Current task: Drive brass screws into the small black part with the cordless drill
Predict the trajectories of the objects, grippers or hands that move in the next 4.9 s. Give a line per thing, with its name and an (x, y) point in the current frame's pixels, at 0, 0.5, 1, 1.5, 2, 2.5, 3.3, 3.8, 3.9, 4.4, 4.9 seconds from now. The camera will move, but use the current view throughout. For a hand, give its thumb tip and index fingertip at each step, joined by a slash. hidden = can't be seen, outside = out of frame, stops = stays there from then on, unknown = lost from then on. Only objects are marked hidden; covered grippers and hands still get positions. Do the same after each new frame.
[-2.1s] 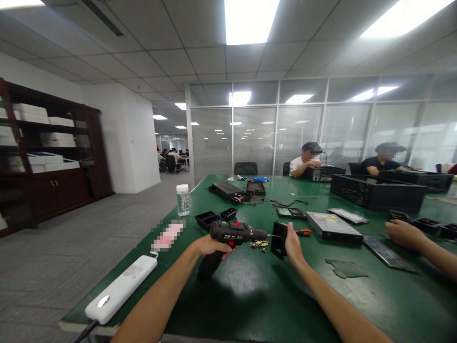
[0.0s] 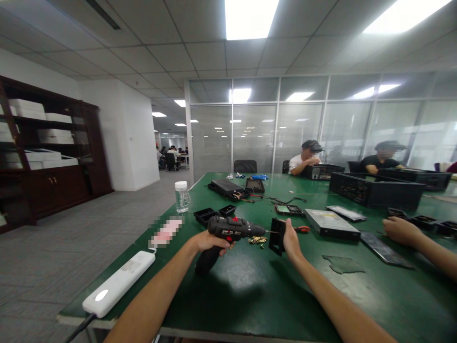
left hand: (228, 247)/(234, 246) (228, 247)/(234, 246) (228, 247)/(234, 246) (228, 247)/(235, 245) (228, 247)/(234, 244) (228, 247)/(234, 244) (227, 247)/(234, 246) (227, 246)/(235, 243) (227, 246)/(235, 243) (222, 255)/(235, 248) (222, 249)/(237, 246)

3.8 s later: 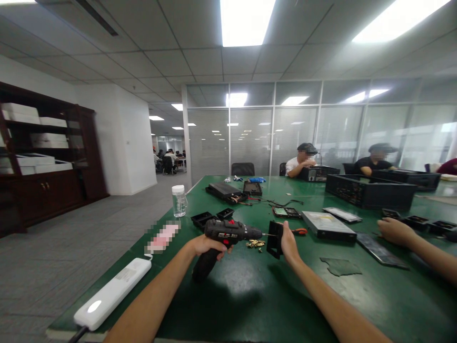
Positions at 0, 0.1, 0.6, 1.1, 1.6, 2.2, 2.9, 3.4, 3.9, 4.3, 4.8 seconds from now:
black and red cordless drill: (224, 233) (224, 233) (225, 236) (225, 233) (220, 234) (222, 239) (222, 238) (220, 236) (220, 237) (228, 243) (219, 236)
left hand: (225, 251)/(232, 248) (225, 251)/(233, 248) (220, 260)/(232, 252) (219, 254)/(235, 251) (217, 252)/(233, 251) (220, 260)/(233, 255) (220, 259)/(231, 254) (217, 257)/(230, 254) (217, 258)/(230, 255) (226, 264)/(235, 261) (217, 255)/(228, 252)

